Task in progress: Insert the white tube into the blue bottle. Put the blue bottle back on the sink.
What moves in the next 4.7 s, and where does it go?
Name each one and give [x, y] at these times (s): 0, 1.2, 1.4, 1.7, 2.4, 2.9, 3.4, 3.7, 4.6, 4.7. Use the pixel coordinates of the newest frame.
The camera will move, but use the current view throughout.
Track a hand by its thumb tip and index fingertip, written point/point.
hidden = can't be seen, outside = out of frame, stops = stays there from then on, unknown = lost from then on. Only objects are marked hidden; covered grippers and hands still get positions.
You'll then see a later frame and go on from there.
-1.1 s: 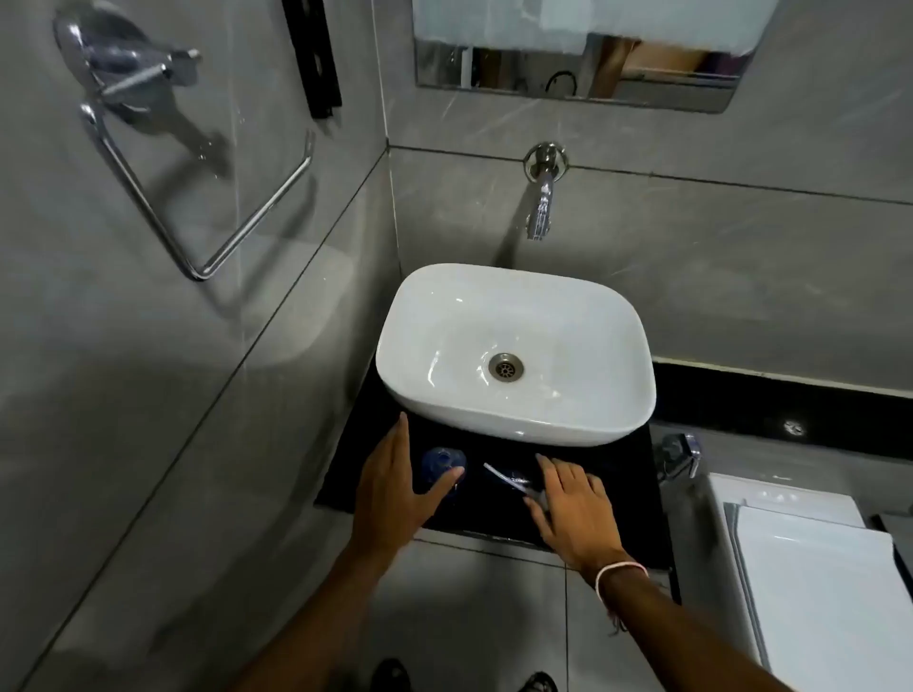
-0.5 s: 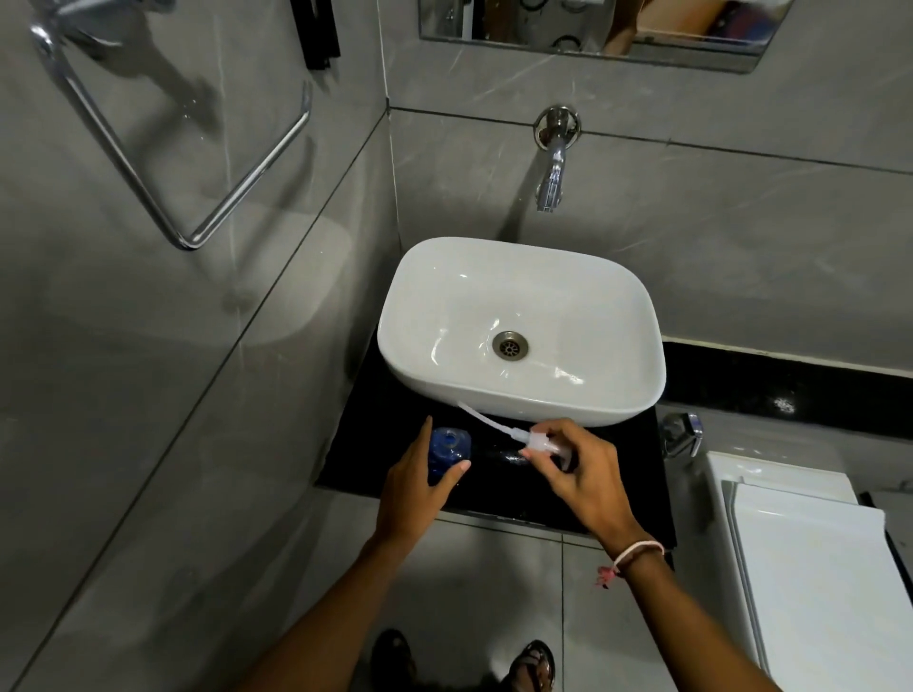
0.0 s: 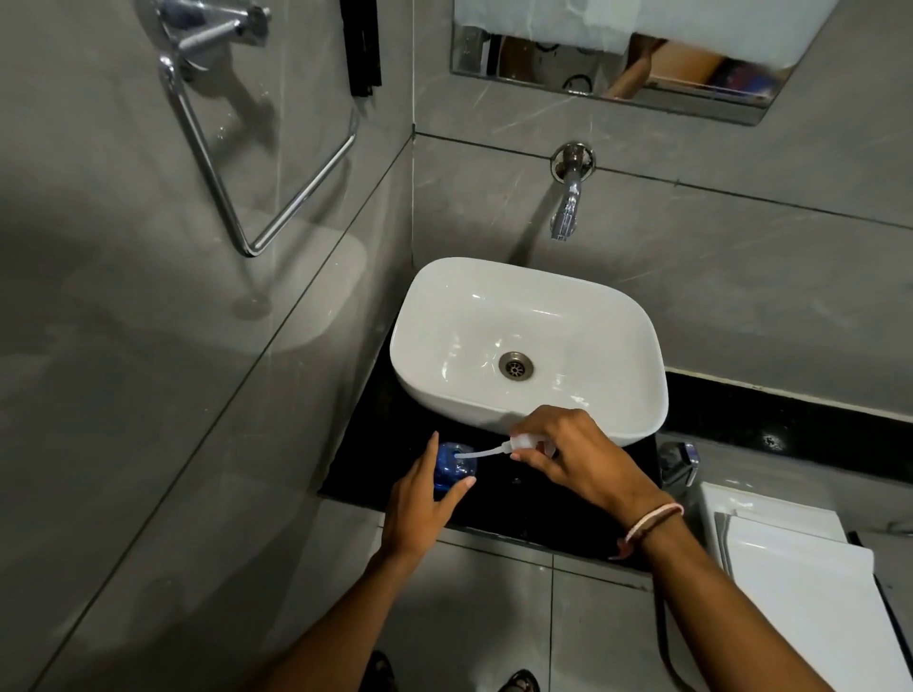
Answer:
white pump head with tube: [516, 445] [454, 448] [453, 446] [458, 444] [461, 443] [462, 448] stops
right hand: [515, 451]/[510, 442] [453, 467]/[465, 445] [454, 472]/[451, 434] [447, 473]/[467, 444] [454, 467]/[471, 445] [453, 469]/[461, 436] [464, 463]/[453, 436] [476, 458]/[454, 441] [463, 454]/[453, 442] [462, 456]/[454, 443]

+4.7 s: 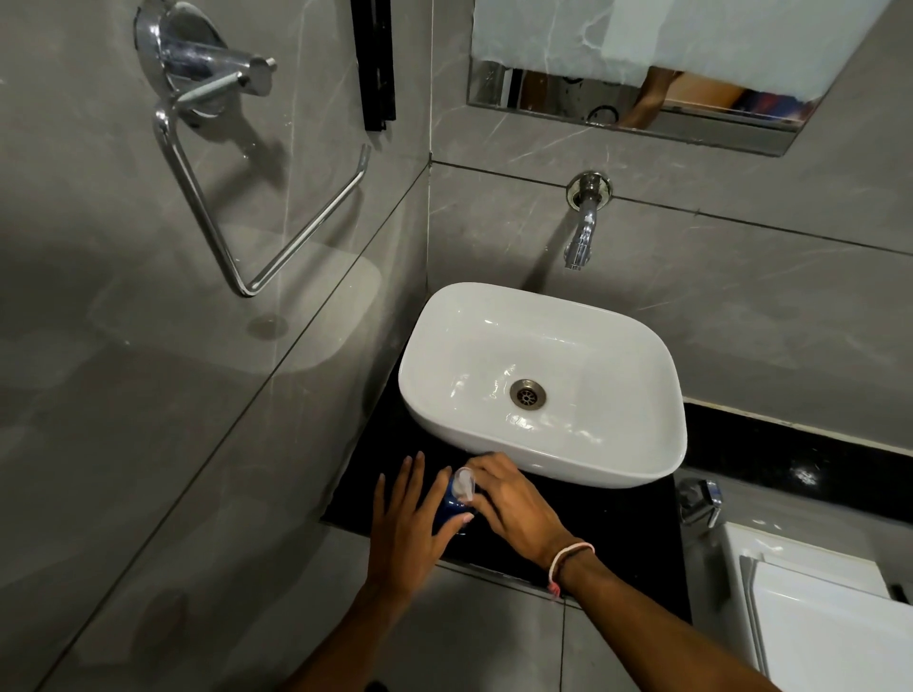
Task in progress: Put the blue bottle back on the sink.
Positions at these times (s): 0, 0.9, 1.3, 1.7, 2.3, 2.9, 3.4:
blue soap bottle: [454, 504] [455, 502] [457, 501] [457, 504] [459, 501] [419, 485] [398, 475]
white pump head with tube: [462, 485] [465, 484] [465, 484] [465, 482] [465, 482] [422, 464] [400, 451]
left hand: [467, 515]/[443, 479] [466, 517]/[441, 481] [469, 520]/[445, 480] [469, 515]/[445, 484] [457, 529]/[425, 476] [412, 513]/[400, 467] [400, 505]/[378, 457]
right hand: [467, 491]/[459, 477] [458, 500]/[461, 459] [463, 498]/[450, 456] [450, 497]/[454, 470] [500, 503]/[505, 484] [439, 492]/[441, 487] [422, 484]/[426, 474]

